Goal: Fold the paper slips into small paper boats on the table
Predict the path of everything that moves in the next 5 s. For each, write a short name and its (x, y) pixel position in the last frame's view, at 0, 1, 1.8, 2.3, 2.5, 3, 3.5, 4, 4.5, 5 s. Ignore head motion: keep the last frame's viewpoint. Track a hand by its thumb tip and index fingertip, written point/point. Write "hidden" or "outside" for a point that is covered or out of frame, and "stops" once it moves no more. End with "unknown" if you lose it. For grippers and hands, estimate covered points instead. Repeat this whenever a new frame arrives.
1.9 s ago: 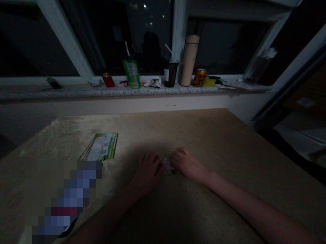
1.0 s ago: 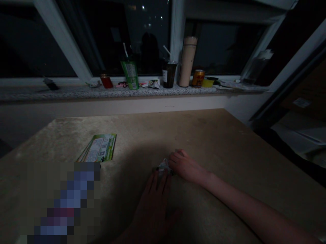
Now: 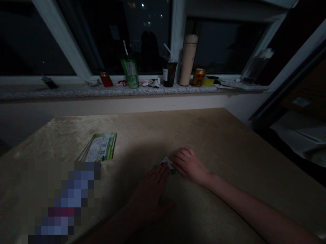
left hand: (173, 204)/(171, 169) (174, 209)/(170, 169) (174, 213)/(169, 169) (170, 186)/(169, 170) (161, 172)/(166, 162) (159, 172)/(163, 160) (158, 173)/(168, 172) (157, 174)/(169, 173) (168, 183)/(176, 172) (174, 198)/(176, 177)
right hand: (173, 166)/(170, 161) (179, 175)/(171, 170) (181, 174)/(177, 174) (176, 171)/(170, 162) (177, 171)/(170, 164) (176, 170)/(175, 168) (178, 168)/(177, 170) (177, 171)/(176, 170) stops

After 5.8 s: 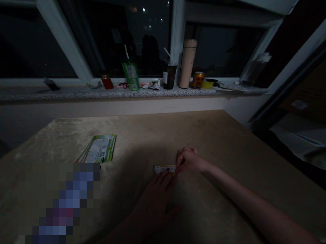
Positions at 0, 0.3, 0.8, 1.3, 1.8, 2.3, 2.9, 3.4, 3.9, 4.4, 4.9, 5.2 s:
folded printed paper slip: (166, 169) (166, 170) (166, 169) (166, 169) (166, 169) (166, 169) (171, 173) (166, 179) (163, 173) (162, 170) (162, 168) (162, 167)
left hand: (179, 210)/(179, 177) (180, 210)/(179, 178) (180, 209)/(178, 177) (181, 207)/(178, 177) (181, 208)/(178, 178) (181, 207)/(178, 178) (171, 189)/(178, 180) (162, 185)/(165, 181) (161, 188)/(162, 179) (160, 184)/(161, 180) (160, 179)/(160, 180) (158, 179)/(159, 181)
right hand: (175, 171)/(177, 170) (177, 173)/(180, 166) (177, 172)/(179, 166) (177, 172)/(178, 166) (178, 171)/(178, 166) (179, 170)/(178, 167) (178, 170)/(178, 167) (171, 171)/(169, 173) (168, 181)/(163, 172) (167, 177)/(167, 177) (160, 184)/(160, 180) (160, 182)/(159, 181)

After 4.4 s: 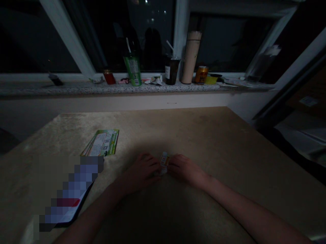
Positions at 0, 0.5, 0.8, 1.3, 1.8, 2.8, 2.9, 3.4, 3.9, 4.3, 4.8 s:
left hand: (161, 177)/(162, 174) (161, 172)/(161, 174) (159, 173)/(160, 175) (156, 175)/(158, 174) (157, 175)/(161, 169) (157, 177)/(162, 169) (157, 177)/(162, 169) (156, 178)/(162, 171) (154, 178)/(162, 170) (151, 171)/(160, 165) (152, 171)/(164, 159)
right hand: (168, 171)/(167, 171) (161, 177)/(161, 173) (161, 175)/(160, 174) (161, 175)/(160, 171) (161, 174)/(160, 170) (162, 175)/(161, 171) (162, 176)/(161, 172) (165, 174)/(162, 173) (165, 174)/(160, 174) (160, 181)/(156, 175) (159, 184)/(161, 176)

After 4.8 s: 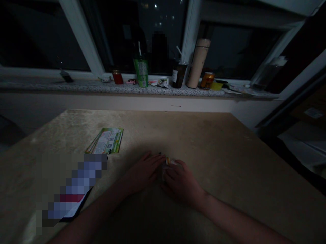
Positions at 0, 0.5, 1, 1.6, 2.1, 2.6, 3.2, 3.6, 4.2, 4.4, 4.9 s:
left hand: (154, 172)/(167, 160) (158, 171)/(165, 161) (163, 172)/(166, 169) (166, 173)/(169, 170) (165, 168)/(170, 166) (165, 165)/(170, 164) (165, 162)/(170, 161) (164, 163)/(169, 160) (175, 197)/(172, 172) stops
right hand: (161, 185)/(163, 178) (176, 173)/(172, 172) (176, 175)/(170, 172) (175, 174)/(169, 172) (177, 168)/(177, 162) (177, 165)/(178, 167) (177, 163)/(176, 164) (176, 164)/(175, 163) stops

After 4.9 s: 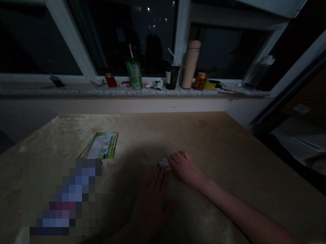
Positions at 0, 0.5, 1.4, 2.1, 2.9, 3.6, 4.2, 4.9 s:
left hand: (174, 201)/(169, 173) (175, 202)/(169, 171) (176, 207)/(172, 170) (175, 208)/(173, 170) (176, 208)/(172, 171) (177, 207)/(173, 170) (163, 197)/(164, 172) (153, 204)/(155, 173)
right hand: (171, 166)/(171, 165) (172, 165)/(172, 164) (170, 169)/(167, 149) (175, 168)/(169, 148) (178, 169)/(169, 150) (172, 170)/(167, 152) stops

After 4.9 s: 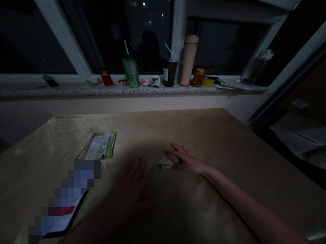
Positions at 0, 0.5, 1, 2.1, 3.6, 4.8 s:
left hand: (153, 203)/(155, 172) (158, 176)/(157, 163) (159, 167)/(161, 156) (156, 169)/(165, 169) (179, 206)/(177, 174) (180, 204)/(176, 174)
right hand: (173, 168)/(166, 152) (172, 168)/(166, 155) (171, 168)/(168, 159) (175, 171)/(176, 168) (175, 168)/(176, 168) (179, 166)/(178, 166)

